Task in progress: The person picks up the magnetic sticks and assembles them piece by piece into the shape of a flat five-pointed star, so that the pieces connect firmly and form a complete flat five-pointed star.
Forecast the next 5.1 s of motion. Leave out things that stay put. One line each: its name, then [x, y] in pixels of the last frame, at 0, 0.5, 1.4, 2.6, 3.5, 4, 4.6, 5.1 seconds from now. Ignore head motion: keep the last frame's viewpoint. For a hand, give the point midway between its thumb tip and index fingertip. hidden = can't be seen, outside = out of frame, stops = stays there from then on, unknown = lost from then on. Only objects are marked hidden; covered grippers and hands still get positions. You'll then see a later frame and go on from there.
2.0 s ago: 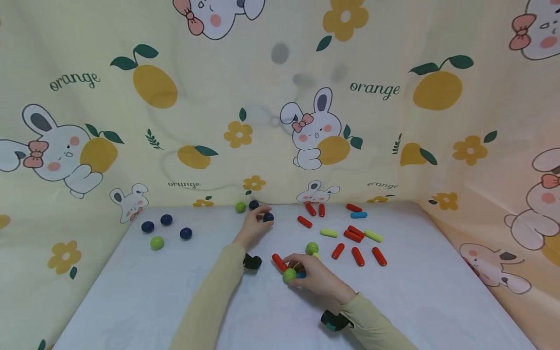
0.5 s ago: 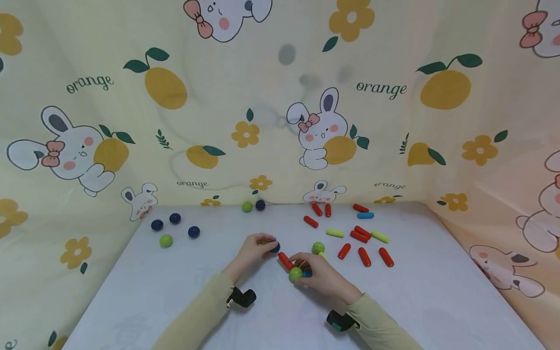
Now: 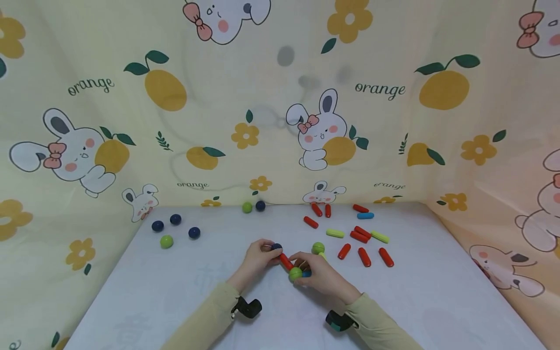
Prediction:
magnetic stick and ball assembly: [301, 272] [301, 277] [301, 283] [293, 283] [293, 286] stops
red magnetic stick: [344, 251] [344, 251] [344, 251] [345, 251] [331, 246] [308, 236] [296, 241] [293, 241]
right hand: [296, 270] [301, 261] [320, 257] [351, 244] [335, 244] [313, 235] [301, 238] [299, 236]

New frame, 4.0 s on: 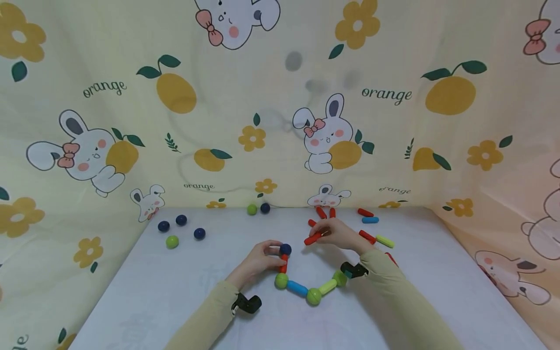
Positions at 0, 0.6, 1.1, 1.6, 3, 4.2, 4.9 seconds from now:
magnetic stick and ball assembly: [297, 289] [298, 290] [297, 291] [298, 291] [301, 292] [306, 289] [313, 291]
dark blue magnetic ball: [285, 250] [286, 252] [286, 252] [286, 252] [284, 256] [278, 265] [282, 276]
red magnetic stick: [313, 238] [301, 243] [298, 243] [296, 243] [293, 246] [280, 249] [277, 261]
right hand: [318, 238] [306, 241] [303, 239] [307, 236] [340, 267] [338, 248] [338, 237]

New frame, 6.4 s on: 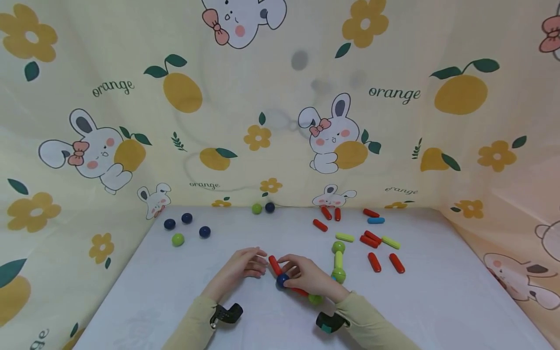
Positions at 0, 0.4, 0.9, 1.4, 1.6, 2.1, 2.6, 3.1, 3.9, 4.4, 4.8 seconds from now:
dark blue magnetic ball: [205, 231] [205, 231] [205, 231] [205, 231] [210, 233] [213, 233] [215, 235] [249, 244] [267, 254] [270, 256] [272, 253]
left hand: [268, 251] [245, 237] [211, 214] [208, 215] [213, 217] [221, 229] [223, 232] [255, 238] [276, 249] [283, 256] [282, 257]

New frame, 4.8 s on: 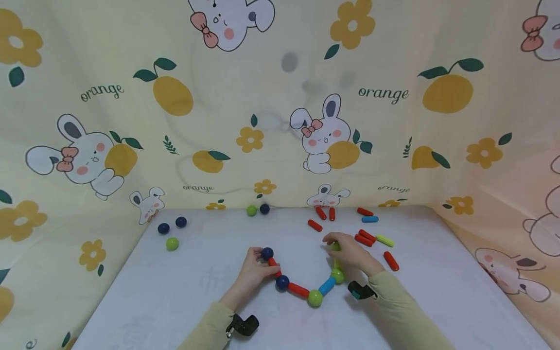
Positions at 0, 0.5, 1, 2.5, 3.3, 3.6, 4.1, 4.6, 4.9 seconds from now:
magnetic stick and ball assembly: [313, 297] [304, 297] stops
dark blue magnetic ball: [282, 283] [273, 274] [270, 270] stops
red magnetic stick: [275, 268] [273, 259] [274, 254] [273, 255] [276, 255] stops
dark blue magnetic ball: [267, 254] [272, 244] [277, 241] [276, 242] [281, 241] stops
red magnetic stick: hidden hidden hidden [349, 251] [301, 246] stops
left hand: [277, 258] [276, 250] [279, 246] [279, 247] [284, 246] [286, 247] [291, 242] stops
right hand: [330, 246] [345, 265] [359, 265] [351, 248] [304, 244] [301, 244] [305, 244] [347, 255] [355, 274]

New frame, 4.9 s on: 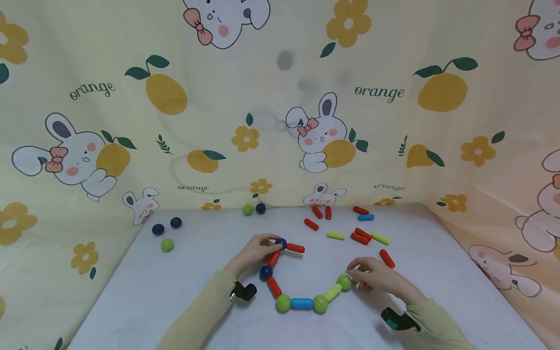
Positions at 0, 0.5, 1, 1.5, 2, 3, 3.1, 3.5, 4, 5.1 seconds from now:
magnetic stick and ball assembly: [299, 297] [299, 296] [297, 288] [296, 283] [295, 281] [295, 279] [292, 277] [282, 263] [269, 257] [269, 257]
dark blue magnetic ball: [266, 272] [266, 272] [267, 272] [269, 272] [269, 273] [270, 269] [269, 266] [258, 254] [247, 248] [246, 249]
red magnetic stick: [274, 259] [274, 259] [276, 258] [278, 261] [279, 262] [281, 260] [279, 257] [269, 246] [257, 241] [257, 241]
dark blue magnetic ball: [281, 244] [281, 244] [285, 243] [288, 247] [291, 249] [290, 251] [289, 248] [279, 237] [267, 232] [267, 233]
red magnetic stick: [296, 248] [296, 248] [300, 249] [302, 255] [304, 258] [303, 258] [302, 256] [290, 245] [279, 239] [278, 240]
lime green magnetic stick: [336, 235] [336, 235] [336, 235] [336, 235] [336, 235] [336, 235] [336, 235] [336, 235] [332, 233] [321, 241]
left hand: [287, 243] [287, 242] [291, 242] [294, 245] [297, 247] [275, 267] [274, 264] [263, 251] [251, 245] [250, 245]
right hand: [352, 272] [345, 276] [330, 266] [325, 263] [322, 263] [324, 262] [322, 261] [314, 248] [335, 226] [325, 241]

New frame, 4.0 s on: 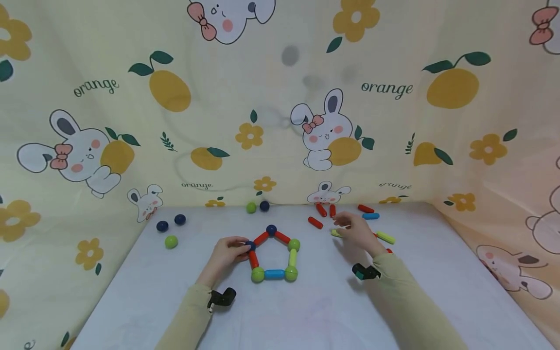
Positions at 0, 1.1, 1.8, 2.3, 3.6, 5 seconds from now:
lime green magnetic stick: [337, 232] [325, 240] [307, 249] stops
red magnetic stick: [389, 251] [389, 251] [389, 251] [389, 251] [389, 259] [314, 268]
right hand: [339, 225] [330, 240] [312, 249] [344, 246] [394, 256] [316, 267]

